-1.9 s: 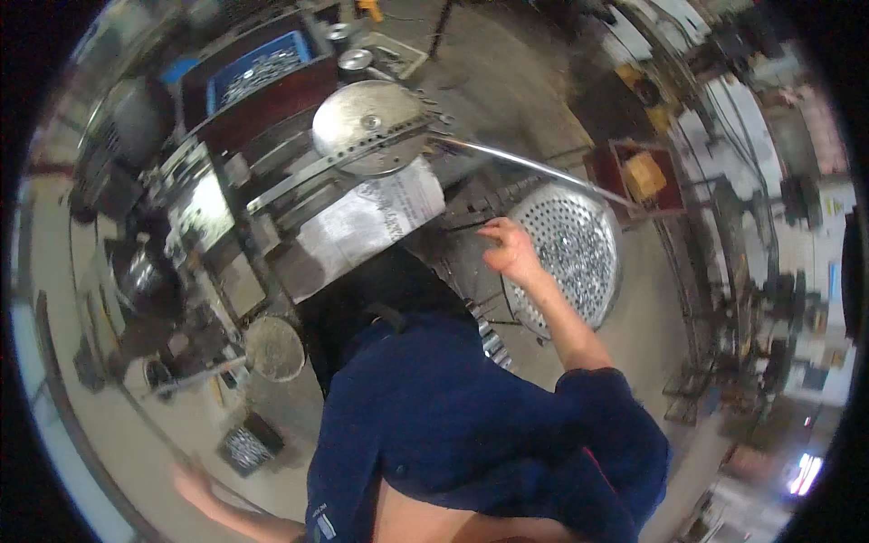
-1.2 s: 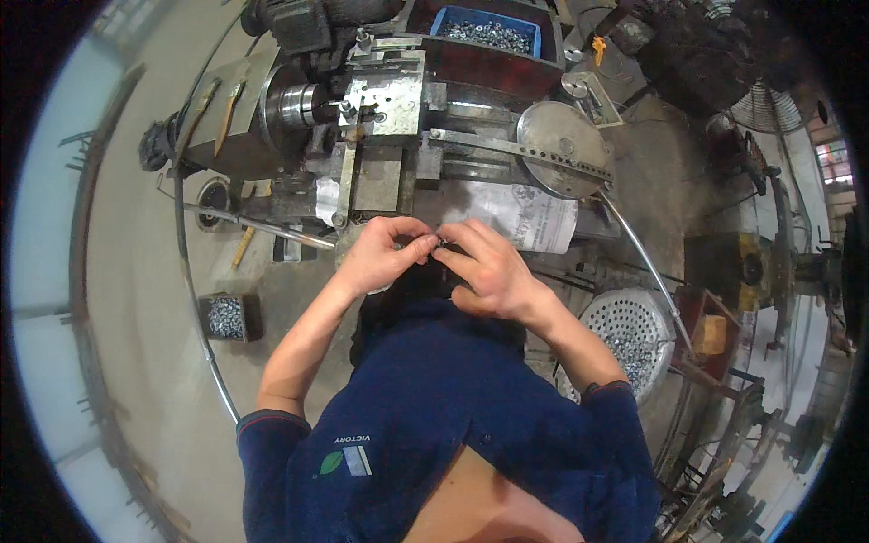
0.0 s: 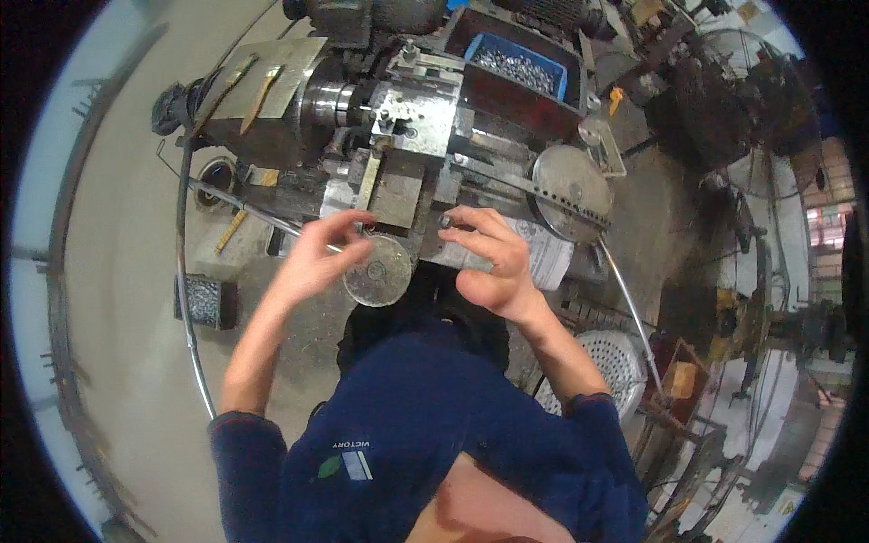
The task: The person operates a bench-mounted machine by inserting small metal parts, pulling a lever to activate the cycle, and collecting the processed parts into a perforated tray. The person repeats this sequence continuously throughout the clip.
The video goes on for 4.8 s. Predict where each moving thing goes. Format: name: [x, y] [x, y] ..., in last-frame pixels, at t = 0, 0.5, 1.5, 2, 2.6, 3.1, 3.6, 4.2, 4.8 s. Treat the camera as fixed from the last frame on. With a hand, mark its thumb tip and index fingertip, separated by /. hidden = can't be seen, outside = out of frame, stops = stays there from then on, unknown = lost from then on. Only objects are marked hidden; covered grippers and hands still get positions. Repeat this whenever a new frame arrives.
long curved metal lever: [181, 271] [174, 265] [162, 258] [124, 258] [143, 239] stops
chrome lever with large disc: [631, 308] [631, 308] [631, 308] [631, 308] [631, 308] [627, 299] [607, 321] [574, 331] [647, 294]
small metal nut: [445, 221] [365, 109] [359, 116] [369, 118] [362, 109] stops
left hand: [369, 247]/[373, 221] [201, 303]/[188, 288] [202, 297]/[188, 293] [137, 286]/[135, 284] [289, 251]/[279, 236] [241, 228]/[241, 226] [248, 192]/[243, 192] [242, 193]/[239, 194] [250, 192]/[249, 193]
right hand: [463, 276]/[451, 233] [381, 134]/[373, 116] [369, 127]/[362, 113] [373, 128]/[375, 119] [577, 230]/[575, 210] [619, 303]/[622, 295] [597, 346]/[604, 342] [559, 352]/[560, 343] [637, 298]/[648, 289]

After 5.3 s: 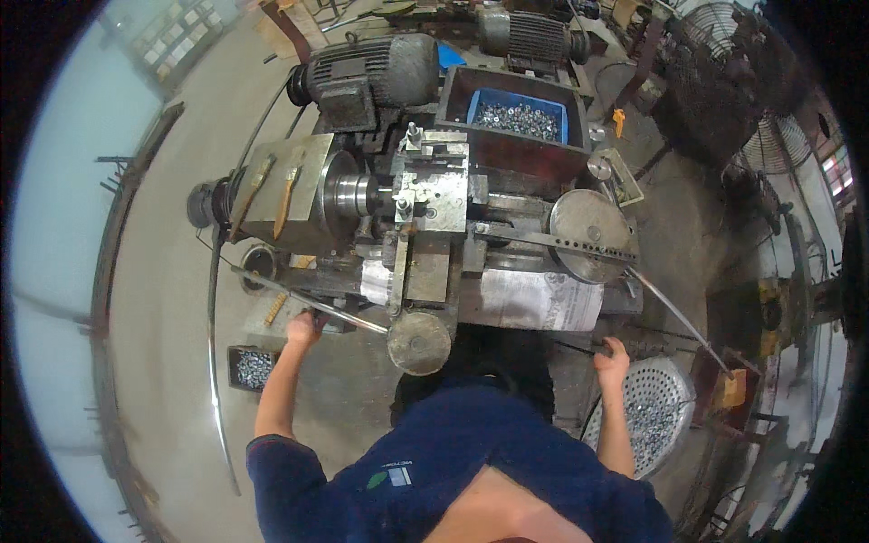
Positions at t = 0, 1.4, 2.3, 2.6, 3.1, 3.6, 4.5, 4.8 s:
long curved metal lever: [212, 326] [200, 333] [213, 330] [225, 324] [225, 320] [261, 295] stops
left hand: [324, 315]/[310, 317] [224, 363]/[215, 368] [236, 360]/[230, 363] [255, 361]/[246, 362] [252, 347]/[251, 339] [249, 345]/[250, 340] [231, 335]/[236, 329] [233, 334]/[238, 328]
right hand: [600, 354]/[609, 336] [390, 215]/[391, 208] [380, 213]/[383, 203] [396, 207]/[401, 197] [539, 134]/[538, 108] [654, 258]/[657, 244] [635, 400]/[636, 401] [626, 404]/[632, 401]

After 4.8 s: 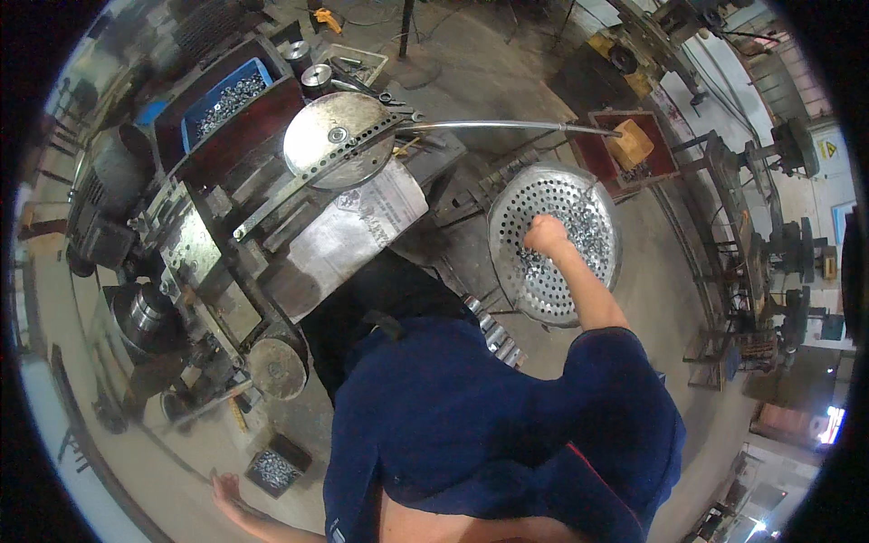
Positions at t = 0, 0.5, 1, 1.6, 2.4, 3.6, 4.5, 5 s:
long curved metal lever: [152, 438] [152, 438] [152, 438] [179, 488] [191, 499] [191, 505] [201, 510] [207, 524]
small metal nut: hidden hidden hidden hidden [333, 207] [168, 283] hidden hidden
left hand: [211, 475]/[212, 466] [211, 474]/[212, 466] [216, 479]/[216, 470] [220, 469]/[221, 464] [220, 467]/[222, 464] [222, 469]/[221, 465] [262, 494]/[257, 499] [248, 527]/[245, 530]
right hand: [532, 237]/[537, 228] [528, 232]/[535, 226] [534, 223]/[537, 221] [537, 202]/[543, 200] [363, 212]/[346, 211] [172, 288]/[173, 277] [149, 304]/[152, 295] [161, 282]/[163, 277]

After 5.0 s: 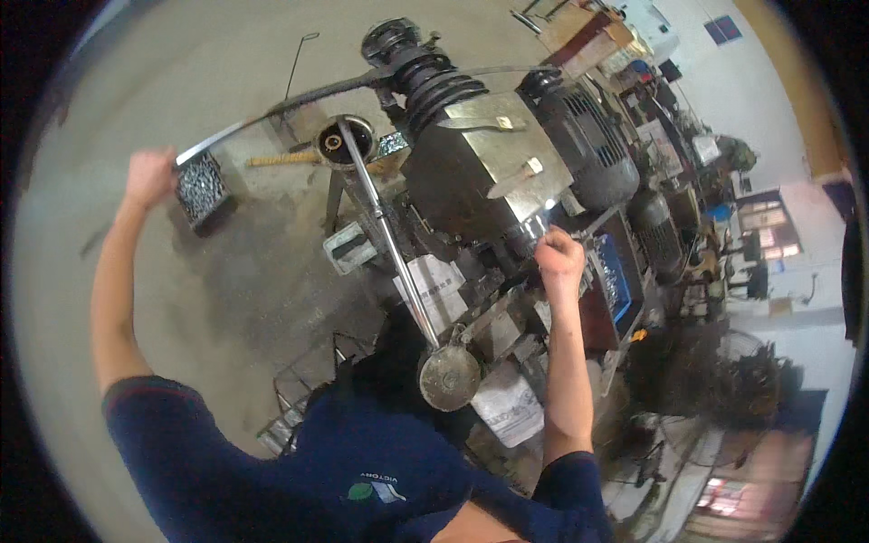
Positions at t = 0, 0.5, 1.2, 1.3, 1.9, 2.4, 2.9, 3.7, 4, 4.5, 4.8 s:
long curved metal lever: [217, 138] [203, 157] [295, 144] stops
chrome lever with large disc: [573, 492] [573, 492] [573, 492] [573, 492] [559, 484] [518, 490] [508, 485] [564, 482] [567, 493] stops
steel tool carriage: [564, 300] [564, 300] [564, 300] [564, 300] [529, 269] [550, 282] [556, 285] [565, 298] [572, 301] stops
left hand: [174, 170]/[171, 161] [184, 176]/[179, 170] [323, 240]/[320, 224] [337, 250]/[337, 234] [346, 195]/[341, 183] [369, 180]/[361, 173] [365, 173]/[357, 169] [371, 177]/[365, 182] [338, 226]/[330, 212] [346, 242]/[331, 233] [338, 242]/[333, 223]
right hand: [542, 249]/[541, 246] [540, 239]/[538, 240] [573, 389]/[582, 375] [569, 423]/[575, 413] [547, 490]/[557, 489] [497, 498]/[499, 497] [484, 494]/[479, 489] [547, 478]/[564, 479] [498, 472]/[516, 467] [486, 463]/[495, 453] [514, 459]/[523, 448]

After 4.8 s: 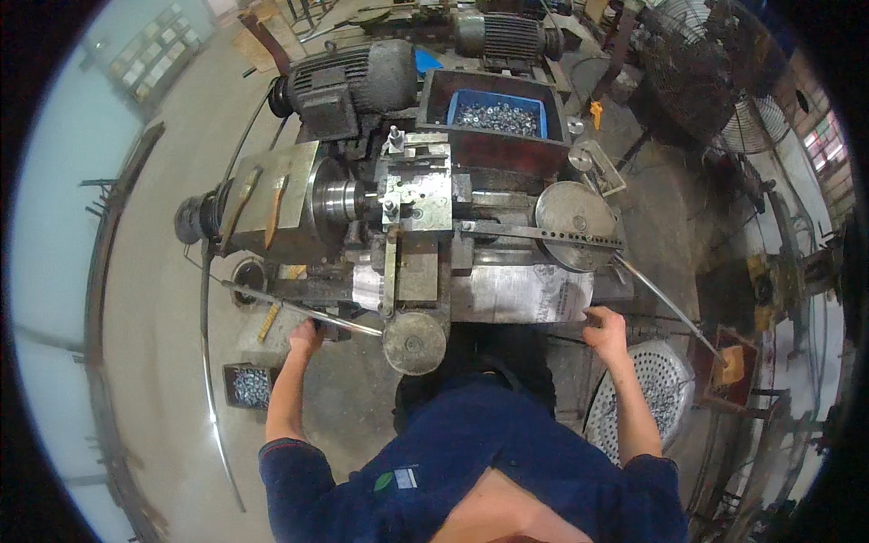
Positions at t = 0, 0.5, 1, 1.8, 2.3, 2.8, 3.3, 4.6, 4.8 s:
long curved metal lever: [204, 333] [204, 333] [204, 328] [210, 326] [229, 338] stops
small metal nut: [371, 201] [371, 201] [371, 201] [369, 201] [367, 201] [425, 286] [438, 323] [456, 290] [496, 206]
left hand: [326, 329]/[312, 323] [271, 345]/[264, 335] [220, 391]/[215, 392] [230, 390]/[223, 393] [259, 389]/[242, 390] [414, 289]/[408, 289] [427, 316]/[443, 336] [430, 303]/[440, 321] [372, 308]/[381, 314]
right hand: [588, 328]/[588, 309] [476, 230]/[462, 205] [396, 205]/[384, 189] [368, 221]/[371, 212] [379, 217]/[380, 208] [435, 320]/[427, 301] [467, 356]/[447, 336] [485, 320]/[463, 299] [516, 232]/[498, 212]

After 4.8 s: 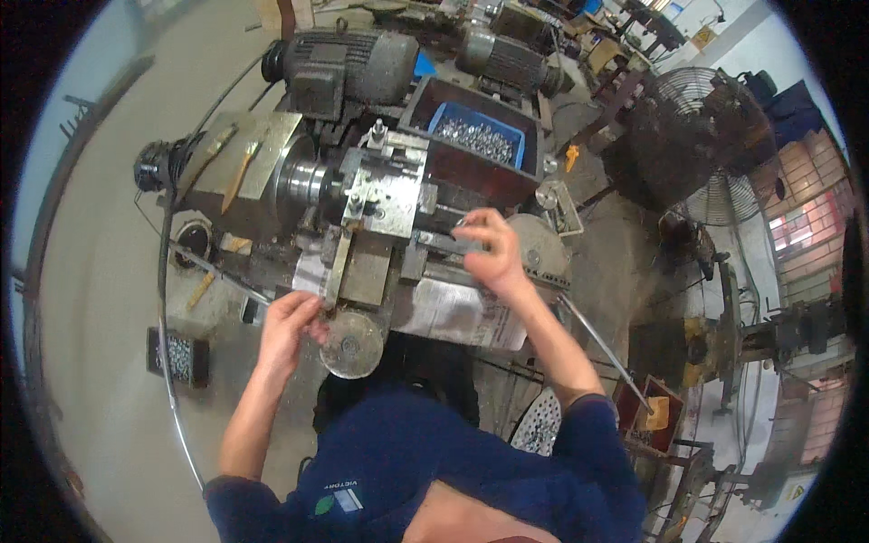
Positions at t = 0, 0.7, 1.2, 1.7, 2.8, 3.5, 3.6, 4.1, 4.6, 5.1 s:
small metal nut: hidden hidden hidden hidden [541, 402] [480, 305] [459, 306] [427, 311] [412, 315] [380, 300]
left hand: [315, 300]/[323, 308] [289, 281]/[293, 273] [281, 284]/[285, 271] [284, 278]/[286, 267] [289, 278]/[287, 270] [265, 290]/[268, 282] [305, 292]/[312, 290] [414, 311]/[423, 317] [406, 320]/[403, 324] [373, 306]/[370, 311]
right hand: [473, 253]/[460, 230] [594, 300]/[595, 284] [569, 423]/[571, 417] [523, 431]/[528, 431] [536, 412]/[539, 407] [486, 352]/[475, 317] [464, 356]/[452, 317] [431, 353]/[419, 323] [430, 359]/[413, 328] [405, 337]/[385, 314]

